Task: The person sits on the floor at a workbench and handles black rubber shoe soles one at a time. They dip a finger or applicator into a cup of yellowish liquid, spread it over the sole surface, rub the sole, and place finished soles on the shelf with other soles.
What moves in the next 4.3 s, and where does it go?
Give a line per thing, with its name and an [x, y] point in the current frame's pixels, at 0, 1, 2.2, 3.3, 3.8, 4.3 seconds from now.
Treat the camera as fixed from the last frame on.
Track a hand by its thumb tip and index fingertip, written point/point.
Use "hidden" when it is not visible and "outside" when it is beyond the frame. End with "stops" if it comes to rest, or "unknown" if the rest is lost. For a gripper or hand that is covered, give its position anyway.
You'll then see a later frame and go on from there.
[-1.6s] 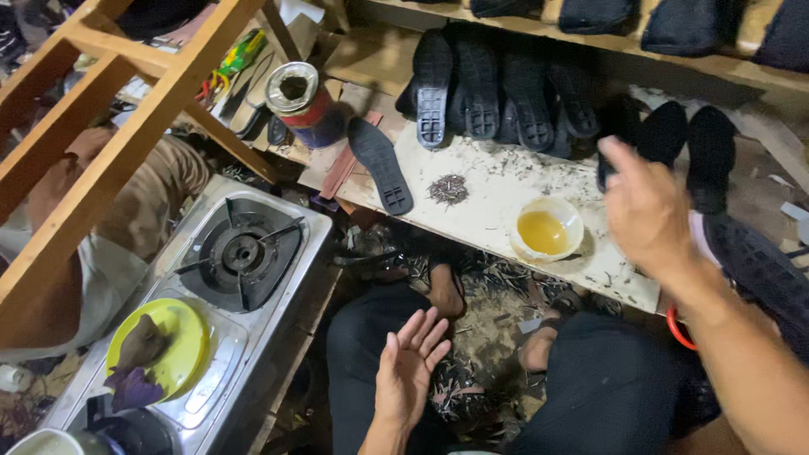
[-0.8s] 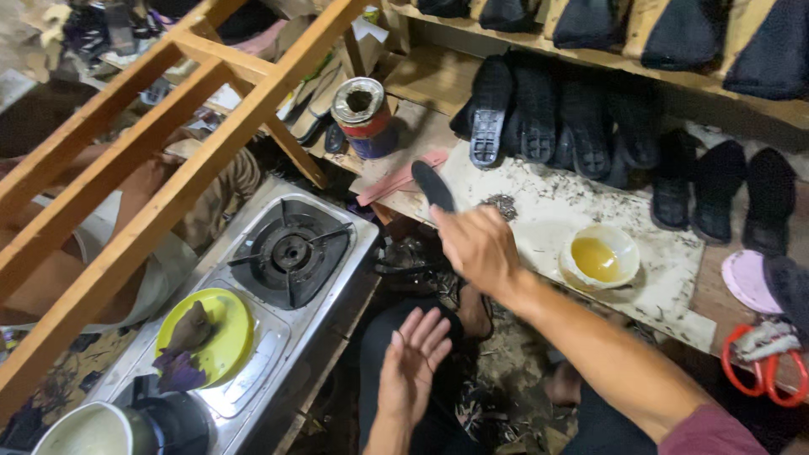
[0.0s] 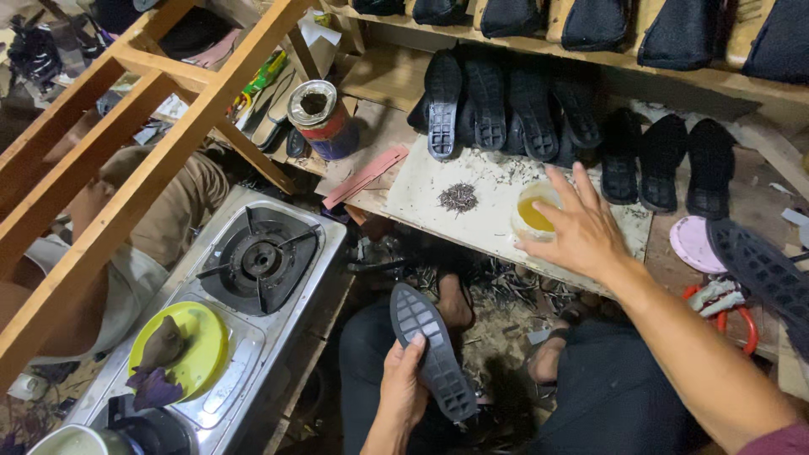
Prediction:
black rubber shoe sole: [432, 351] [471, 359] [473, 338] [444, 298] [464, 340] [485, 349]
left hand: [421, 336]/[429, 325] [468, 336]/[483, 323] [475, 350]/[487, 326] [457, 314]/[450, 287] [464, 362]/[482, 342] [484, 362]/[485, 318]
right hand: [525, 247]/[536, 205] [523, 343]/[489, 328] [523, 341]/[491, 315] [529, 349]/[499, 345] [539, 328]/[541, 265] [514, 273]/[519, 230]

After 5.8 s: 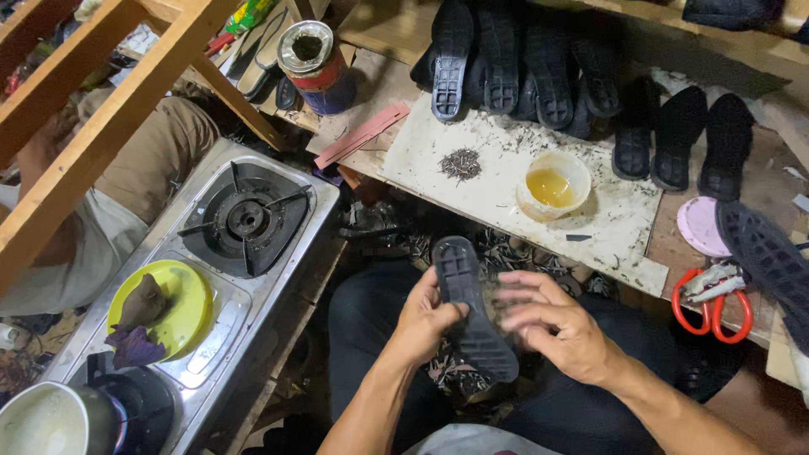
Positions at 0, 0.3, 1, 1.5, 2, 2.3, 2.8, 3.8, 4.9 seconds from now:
black rubber shoe sole: [471, 310] [476, 302] [466, 300] [446, 270] [449, 308] [450, 349] [437, 342] [454, 337] [462, 292]
left hand: [466, 309]/[469, 269] [476, 332]/[477, 286] [466, 320]/[468, 270] [455, 295]/[447, 253] [436, 347]/[453, 307] [398, 305]/[472, 293] [389, 301]/[450, 281] [391, 291]/[472, 270] [383, 275]/[464, 245]
right hand: [518, 336]/[499, 328] [511, 324]/[498, 298] [513, 313]/[485, 295] [507, 324]/[481, 316] [516, 312]/[518, 243] [501, 289]/[491, 247] [543, 207]/[559, 199] [490, 331]/[484, 311] [473, 364]/[456, 337]

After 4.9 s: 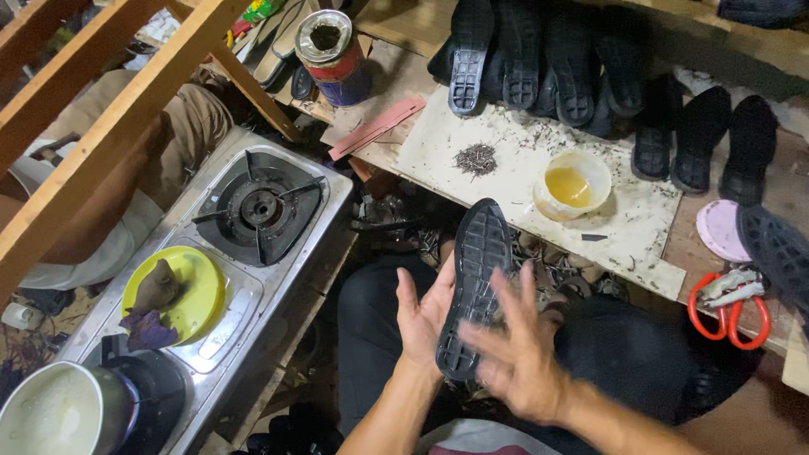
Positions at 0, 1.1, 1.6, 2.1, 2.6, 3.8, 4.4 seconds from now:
black rubber shoe sole: [474, 288] [459, 264] [760, 137] outside [806, 157] stops
black rubber shoe sole: [779, 255] [779, 255] [779, 255] [779, 255] [779, 255] [515, 336] [512, 309]
left hand: [394, 268]/[477, 241] [404, 286]/[432, 230] [346, 287]/[382, 261] [361, 294]/[397, 276] [382, 294]/[410, 280] [511, 359]/[523, 337] [463, 285]/[516, 288]
right hand: [483, 360]/[465, 333] [464, 353]/[479, 285] [783, 212]/outside [745, 184]/outside [747, 293]/[796, 231] [525, 302]/[542, 254] [588, 264]/[588, 231]

